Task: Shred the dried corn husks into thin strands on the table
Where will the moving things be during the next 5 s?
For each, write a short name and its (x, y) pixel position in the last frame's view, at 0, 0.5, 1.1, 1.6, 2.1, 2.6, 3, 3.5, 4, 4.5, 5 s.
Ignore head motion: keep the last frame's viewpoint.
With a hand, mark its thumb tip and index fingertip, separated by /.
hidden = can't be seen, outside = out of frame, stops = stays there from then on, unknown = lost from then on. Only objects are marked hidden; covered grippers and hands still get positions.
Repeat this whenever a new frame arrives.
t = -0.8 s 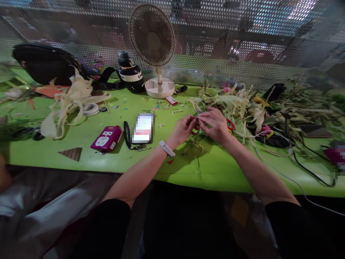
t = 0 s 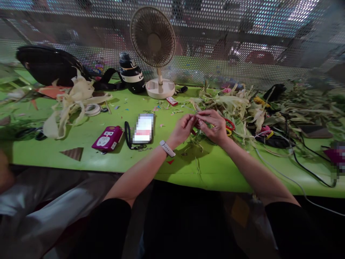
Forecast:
small corn husk strip: (196, 118) (195, 118) (195, 119) (194, 119) (195, 119) (194, 120) (194, 121) (195, 122) (196, 122) (197, 125) (194, 127)
right hand: (200, 121)/(194, 118) (198, 120)/(194, 120) (197, 125)/(194, 124) (197, 123)/(194, 122) (197, 123)/(193, 124) stops

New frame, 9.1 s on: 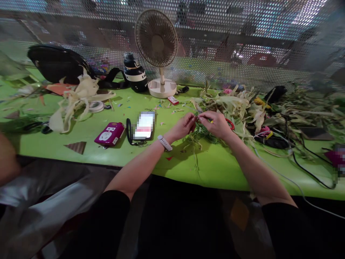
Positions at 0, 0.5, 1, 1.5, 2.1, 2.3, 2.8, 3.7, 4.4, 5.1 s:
small corn husk strip: (197, 118) (196, 121) (196, 121) (196, 122) (194, 127) (194, 127) (196, 126) (196, 120) (194, 119) (197, 120)

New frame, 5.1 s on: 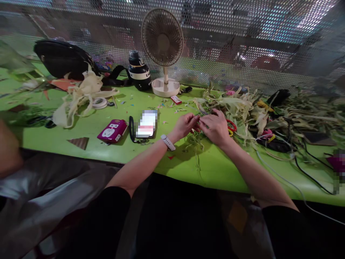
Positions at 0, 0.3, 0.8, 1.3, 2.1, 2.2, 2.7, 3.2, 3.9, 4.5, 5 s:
small corn husk strip: (199, 120) (198, 119) (198, 119) (199, 120) (200, 119) (200, 119) (198, 119) (198, 121) (195, 125) (199, 111) (198, 116)
left hand: (201, 116)/(197, 123) (198, 115)/(195, 122) (199, 116)/(198, 121) (200, 115)/(196, 122) (200, 116)/(197, 120) (201, 116)/(197, 120) (201, 116)/(197, 123) (198, 118)/(195, 123) (198, 121)/(197, 123) (199, 116)/(200, 116) (198, 116)/(199, 116)
right hand: (200, 121)/(197, 123) (199, 123)/(196, 123) (199, 120)/(195, 120) (200, 121)/(196, 123) (199, 122)/(195, 121) (200, 121)/(195, 121) (199, 121)/(196, 122) (198, 122)/(195, 123) (198, 124)/(195, 124) (202, 118)/(201, 114) (196, 119)/(196, 120)

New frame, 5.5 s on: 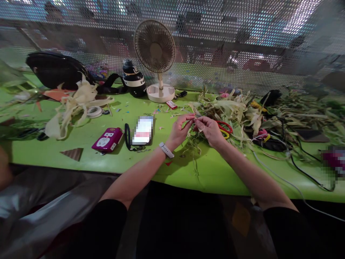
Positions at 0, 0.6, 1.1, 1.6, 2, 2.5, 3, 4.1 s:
small corn husk strip: (195, 119) (196, 128) (195, 130) (187, 125) (186, 118) (185, 109) (178, 106) (188, 114)
scissors with red and yellow handles: (224, 129) (224, 129) (224, 129) (224, 129) (219, 127) (221, 117) (215, 124) (206, 127)
left hand: (194, 120)/(196, 119) (197, 132)/(199, 132) (196, 134)/(198, 135) (190, 125)/(189, 126) (187, 119)/(184, 120) (184, 112)/(185, 112) (177, 111)/(178, 111) (187, 116)/(186, 118)
right hand: (194, 120)/(194, 124) (198, 130)/(197, 133) (199, 132)/(196, 135) (210, 119)/(206, 122) (219, 132)/(218, 128) (213, 118)/(221, 120) (210, 132)/(216, 133) (199, 132)/(204, 131)

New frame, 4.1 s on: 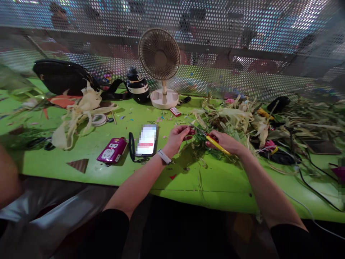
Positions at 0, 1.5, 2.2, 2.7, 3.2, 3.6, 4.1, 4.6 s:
small corn husk strip: (193, 124) (195, 127) (200, 131) stops
scissors with red and yellow handles: (212, 141) (215, 135) (229, 145) stops
left hand: (193, 127)/(192, 129) (195, 129)/(194, 127) (200, 134)/(198, 131) stops
right hand: (204, 143)/(209, 141) (211, 135)/(220, 136) (199, 134)/(200, 135) (200, 133)/(201, 136) (201, 135)/(204, 137) (199, 137)/(201, 137) (198, 136)/(199, 137) (200, 135)/(203, 137)

